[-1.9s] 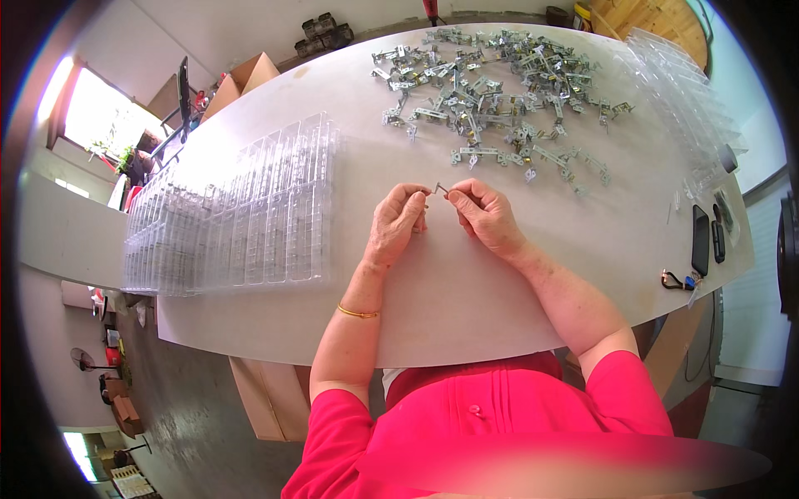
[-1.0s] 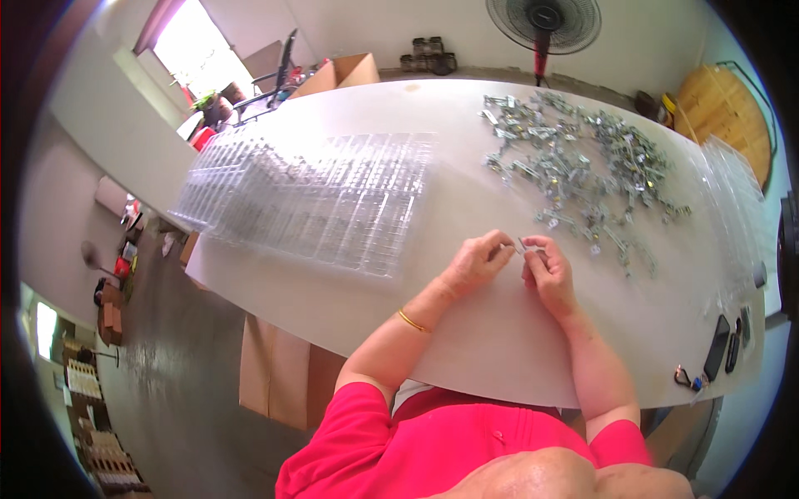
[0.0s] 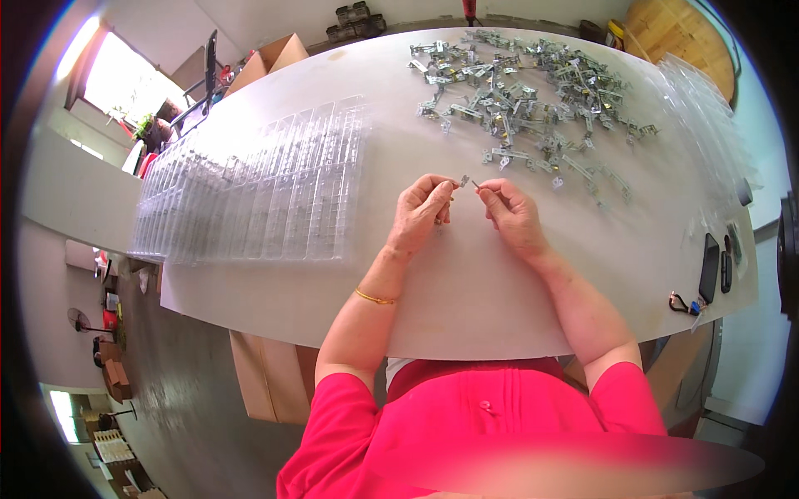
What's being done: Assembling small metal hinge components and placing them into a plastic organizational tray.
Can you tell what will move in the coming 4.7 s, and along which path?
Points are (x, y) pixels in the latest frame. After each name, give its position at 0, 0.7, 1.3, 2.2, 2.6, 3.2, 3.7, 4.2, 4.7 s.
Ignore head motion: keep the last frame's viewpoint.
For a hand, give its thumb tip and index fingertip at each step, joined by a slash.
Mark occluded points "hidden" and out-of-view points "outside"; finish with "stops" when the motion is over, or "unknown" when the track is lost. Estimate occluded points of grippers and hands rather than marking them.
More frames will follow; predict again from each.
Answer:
thin metal pin tool: (477, 186) (476, 188) (486, 190) (492, 175) (478, 186) (477, 194) (498, 177) stops
metal hinge bracket: (454, 190) (472, 201) (476, 209) (481, 199) (466, 178) (465, 191) (484, 196) (487, 197) (485, 185)
left hand: (448, 183)/(457, 187) (472, 204)/(470, 197) (485, 214)/(474, 200) (475, 214)/(482, 194) (464, 202)/(464, 174) (471, 214)/(469, 180) (477, 213)/(481, 192) (480, 216)/(484, 195) (475, 201)/(470, 195)
right hand: (481, 192)/(478, 193) (490, 199)/(479, 193) (489, 195)/(483, 193) (497, 177)/(490, 177) (486, 194)/(485, 190) (482, 201)/(481, 196) (506, 178)/(498, 173) (502, 179)/(495, 180) (509, 175)/(502, 172)

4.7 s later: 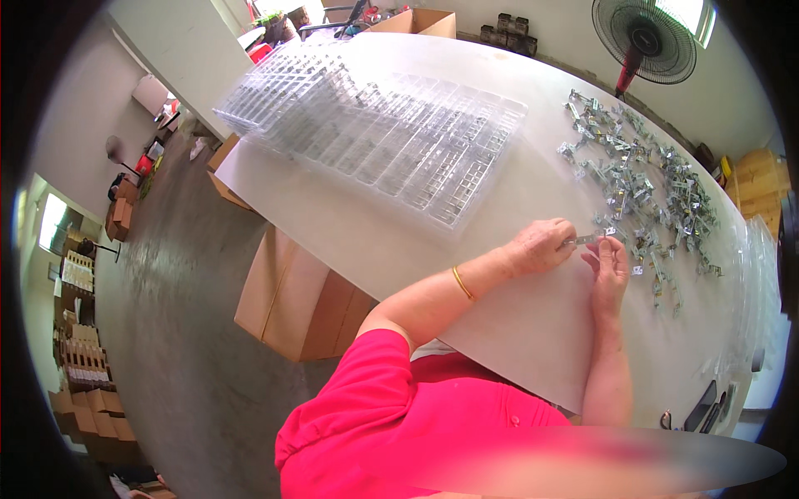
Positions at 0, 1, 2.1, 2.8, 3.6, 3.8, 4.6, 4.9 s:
thin metal pin tool: (598, 239) (603, 238) (566, 243) (528, 264) (523, 266) stops
metal hinge bracket: (583, 240) (327, 126) hidden hidden hidden hidden hidden hidden
metal hinge bracket: hidden hidden hidden (609, 204) (587, 209) (583, 209) (587, 207) (595, 206)
left hand: (570, 248)/(568, 240) (322, 124)/(319, 129) (396, 109)/(394, 108) (604, 238)/(593, 218) (579, 202)/(570, 212) (571, 203)/(563, 213) stops
right hand: (604, 242)/(600, 238) (603, 245)/(599, 241) (570, 250)/(567, 247) (539, 270)/(536, 266) (535, 273)/(534, 271) stops

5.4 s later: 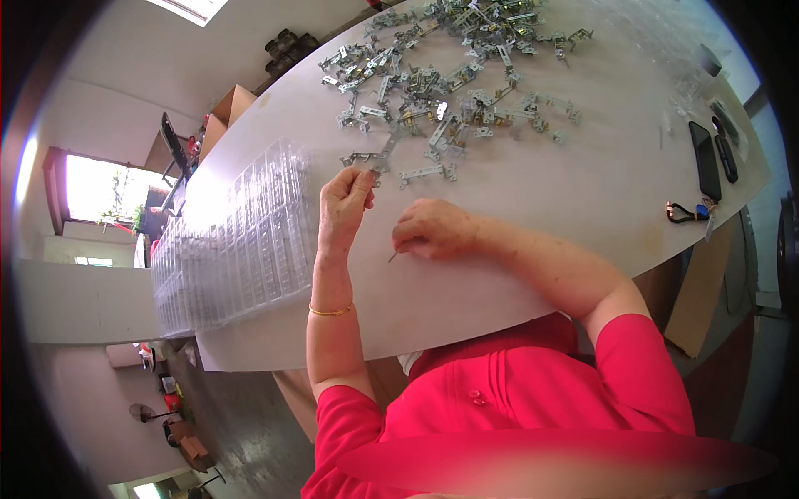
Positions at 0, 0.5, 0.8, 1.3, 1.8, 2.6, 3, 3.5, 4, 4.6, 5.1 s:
thin metal pin tool: (393, 257) (396, 253) (396, 217) (413, 166) (385, 171) (376, 177) (375, 177) (390, 160) (377, 175) stops
metal hinge bracket: (386, 153) (387, 190) (382, 198) (385, 176) (370, 187) (369, 191) (374, 193) (377, 187) (363, 189) (365, 192) (376, 190)
left hand: (368, 172)/(373, 186) (370, 210)/(372, 223) (365, 194)/(360, 189) (385, 184)/(379, 181) (360, 185)/(375, 186) (365, 187)/(370, 190) (373, 189)/(370, 188) (378, 183)/(376, 182) (353, 186)/(369, 188) (363, 190)/(366, 192) (368, 191)/(368, 193)
right hand: (406, 249)/(406, 248) (409, 248)/(406, 247) (407, 216)/(405, 212) (422, 169)/(423, 169) (395, 175)/(395, 177) (385, 181)/(386, 180) (385, 180)/(383, 178) (393, 166)/(394, 167) (386, 178)/(388, 180) (386, 181)/(383, 179) (391, 184)/(376, 184)

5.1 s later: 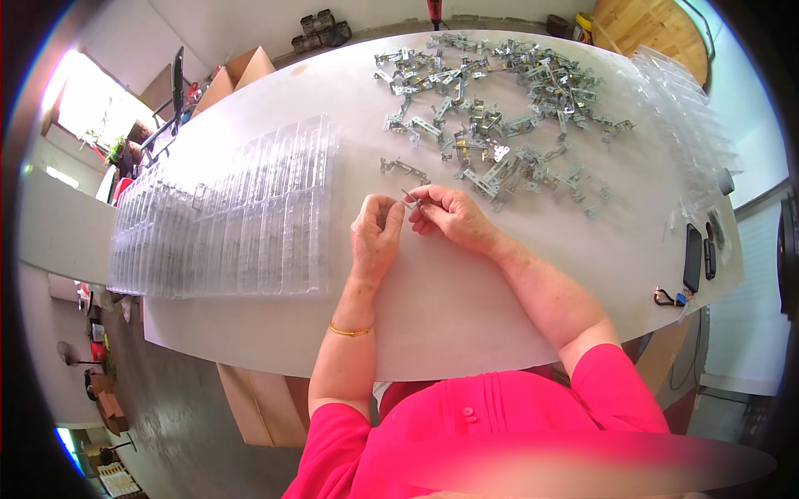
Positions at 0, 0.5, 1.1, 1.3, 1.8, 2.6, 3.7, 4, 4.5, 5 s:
metal hinge bracket: (406, 206) (419, 211) (396, 214) (401, 203) (384, 193) (392, 198) (409, 210) (395, 195) (394, 194) (414, 204)
left hand: (398, 205)/(396, 206) (415, 217)/(411, 220) (380, 199)/(398, 203) (382, 203)/(394, 190) (377, 197)/(389, 189) (386, 200)/(390, 203) (410, 210)/(406, 214) (389, 199)/(400, 210) (385, 200)/(395, 209) (406, 208)/(401, 214)
right hand: (424, 205)/(407, 200) (424, 197)/(418, 204) (421, 200)/(417, 200) (430, 185)/(423, 187) (417, 197)/(410, 199) (413, 201)/(410, 200) (418, 196)/(419, 194) (423, 189)/(424, 192) (417, 198)/(417, 201) (426, 193)/(414, 196)

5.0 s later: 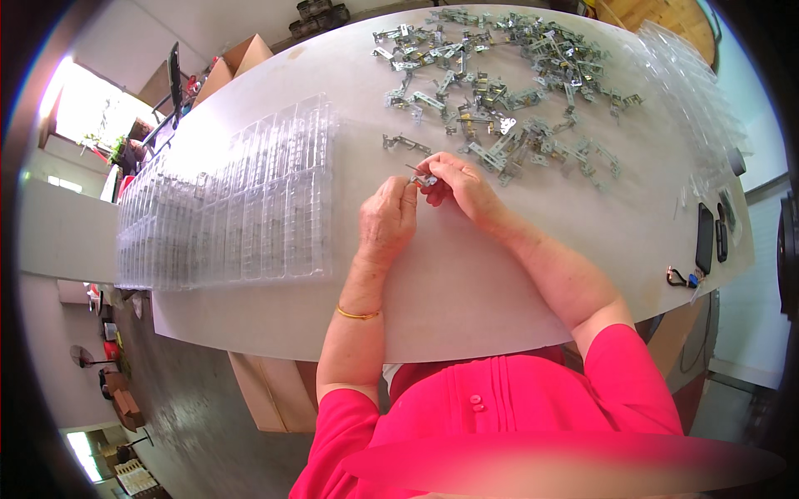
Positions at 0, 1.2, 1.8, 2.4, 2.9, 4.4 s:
thin metal pin tool: (412, 167) (433, 137) (415, 169) (437, 140) hidden (426, 166)
metal hinge bracket: (419, 180) (420, 164) (409, 168) (427, 157) (437, 168) (237, 159)
left hand: (411, 183)/(407, 190) (417, 185)/(423, 185) (412, 182)/(400, 172) (421, 177)/(423, 178) (438, 185)/(430, 181) (233, 172)/(243, 172)
right hand: (431, 168)/(419, 172) (441, 143)/(439, 140) (424, 178)/(424, 172) (444, 148)/(435, 144) (450, 143)/(443, 146) (429, 171)/(427, 174)

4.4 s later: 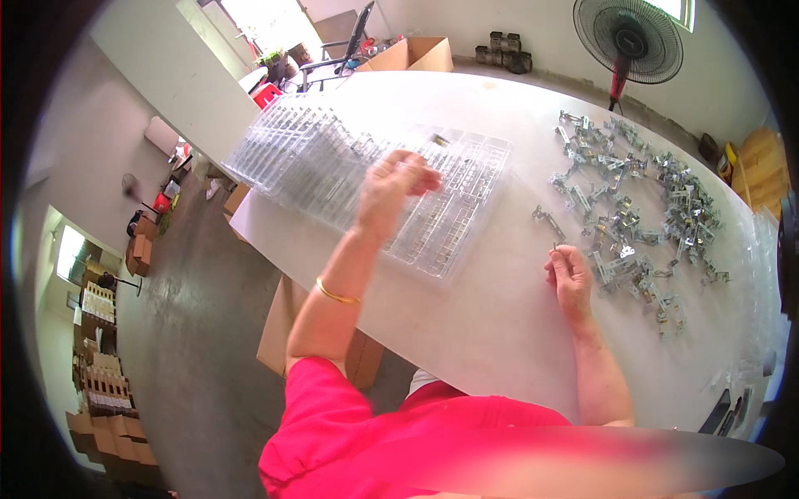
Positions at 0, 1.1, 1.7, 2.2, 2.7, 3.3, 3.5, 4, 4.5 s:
thin metal pin tool: (554, 247) (551, 257) (548, 259) (519, 271) (517, 278) (564, 236) (558, 238) stops
metal hinge bracket: (428, 150) (371, 140) hidden hidden hidden hidden hidden hidden hidden
metal hinge bracket: (549, 222) (549, 222) (549, 222) (549, 222) (545, 221) (538, 236) (532, 232) (532, 234) (536, 245)
left hand: (420, 157)/(427, 163) (367, 143)/(363, 146) (365, 139)/(360, 141) (542, 193)/(542, 190) (536, 224)/(543, 221) (540, 246)/(529, 236) (536, 242)/(525, 237) (532, 245)/(525, 239) (535, 254)/(535, 243)
right hand: (554, 253)/(551, 254) (550, 263)/(549, 263) (550, 264)/(549, 264) (527, 276)/(527, 274) (521, 286)/(517, 285) (566, 244)/(560, 246) (561, 246)/(556, 248) stops

